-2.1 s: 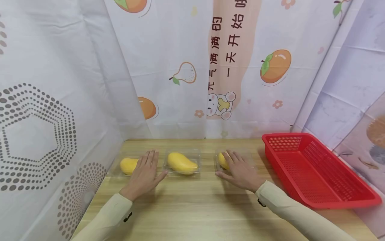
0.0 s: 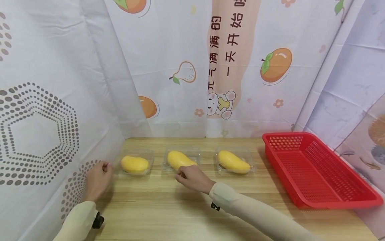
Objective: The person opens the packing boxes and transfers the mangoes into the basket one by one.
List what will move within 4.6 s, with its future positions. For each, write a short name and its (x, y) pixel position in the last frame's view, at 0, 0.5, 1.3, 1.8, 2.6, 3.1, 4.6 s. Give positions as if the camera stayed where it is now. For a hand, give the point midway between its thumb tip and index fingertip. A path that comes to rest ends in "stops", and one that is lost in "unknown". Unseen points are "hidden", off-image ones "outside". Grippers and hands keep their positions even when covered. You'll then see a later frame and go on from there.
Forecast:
left hand: (105, 168) (101, 171) (105, 174) (108, 173) (108, 173) (107, 173) (108, 178)
right hand: (173, 180) (163, 180) (150, 178) (143, 178) (117, 183) (109, 180) (108, 181)

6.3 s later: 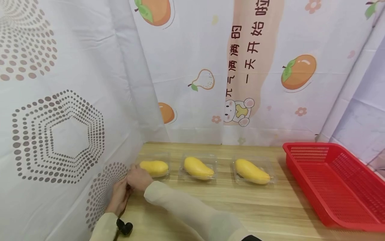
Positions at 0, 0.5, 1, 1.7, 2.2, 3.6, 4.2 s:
right hand: (128, 182) (128, 178) (126, 177) (143, 176) (153, 175) (154, 167) (157, 156)

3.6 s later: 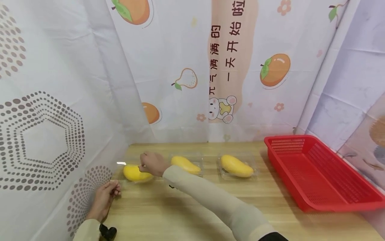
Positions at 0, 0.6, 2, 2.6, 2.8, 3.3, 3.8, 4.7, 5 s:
right hand: (139, 168) (142, 156) (152, 147) (156, 154) (155, 153) (156, 156) (155, 158) (140, 172) (141, 178)

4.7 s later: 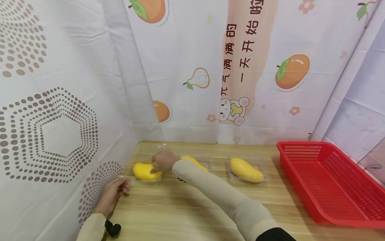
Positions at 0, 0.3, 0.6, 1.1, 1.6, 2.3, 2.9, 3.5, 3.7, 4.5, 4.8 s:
yellow mango: (147, 171) (146, 172) (146, 171) (145, 171) (143, 171) (144, 170) (145, 164) (150, 161) (152, 162) (160, 158) (163, 156)
right hand: (148, 170) (149, 175) (150, 175) (147, 178) (147, 178) (147, 177) (149, 171) (154, 167) (157, 167) (166, 164) (169, 163)

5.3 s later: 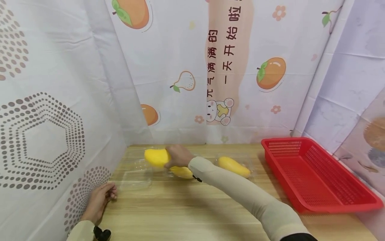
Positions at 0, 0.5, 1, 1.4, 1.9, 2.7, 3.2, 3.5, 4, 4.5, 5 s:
yellow mango: (158, 157) (164, 157) (169, 155) (174, 153) (181, 152) (193, 150) (202, 149) (206, 148) (217, 146) (232, 145) (244, 142)
right hand: (164, 165) (170, 162) (174, 160) (179, 158) (186, 156) (197, 154) (206, 153) (211, 152) (221, 151) (236, 151) (249, 149)

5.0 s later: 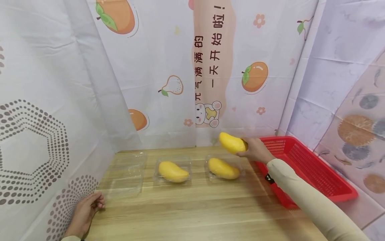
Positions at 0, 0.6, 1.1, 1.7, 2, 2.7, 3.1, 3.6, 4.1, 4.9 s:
yellow mango: (233, 143) (248, 142) (262, 142) (273, 147) (276, 152) (273, 161) (272, 162) (273, 164) (274, 165) (276, 169)
left hand: (98, 196) (98, 196) (98, 196) (98, 196) (98, 196) (98, 196) (99, 195) (98, 194) (100, 193) (120, 195)
right hand: (237, 150) (253, 149) (266, 147) (278, 152) (280, 158) (276, 166) (276, 168) (276, 167) (279, 169) (259, 159)

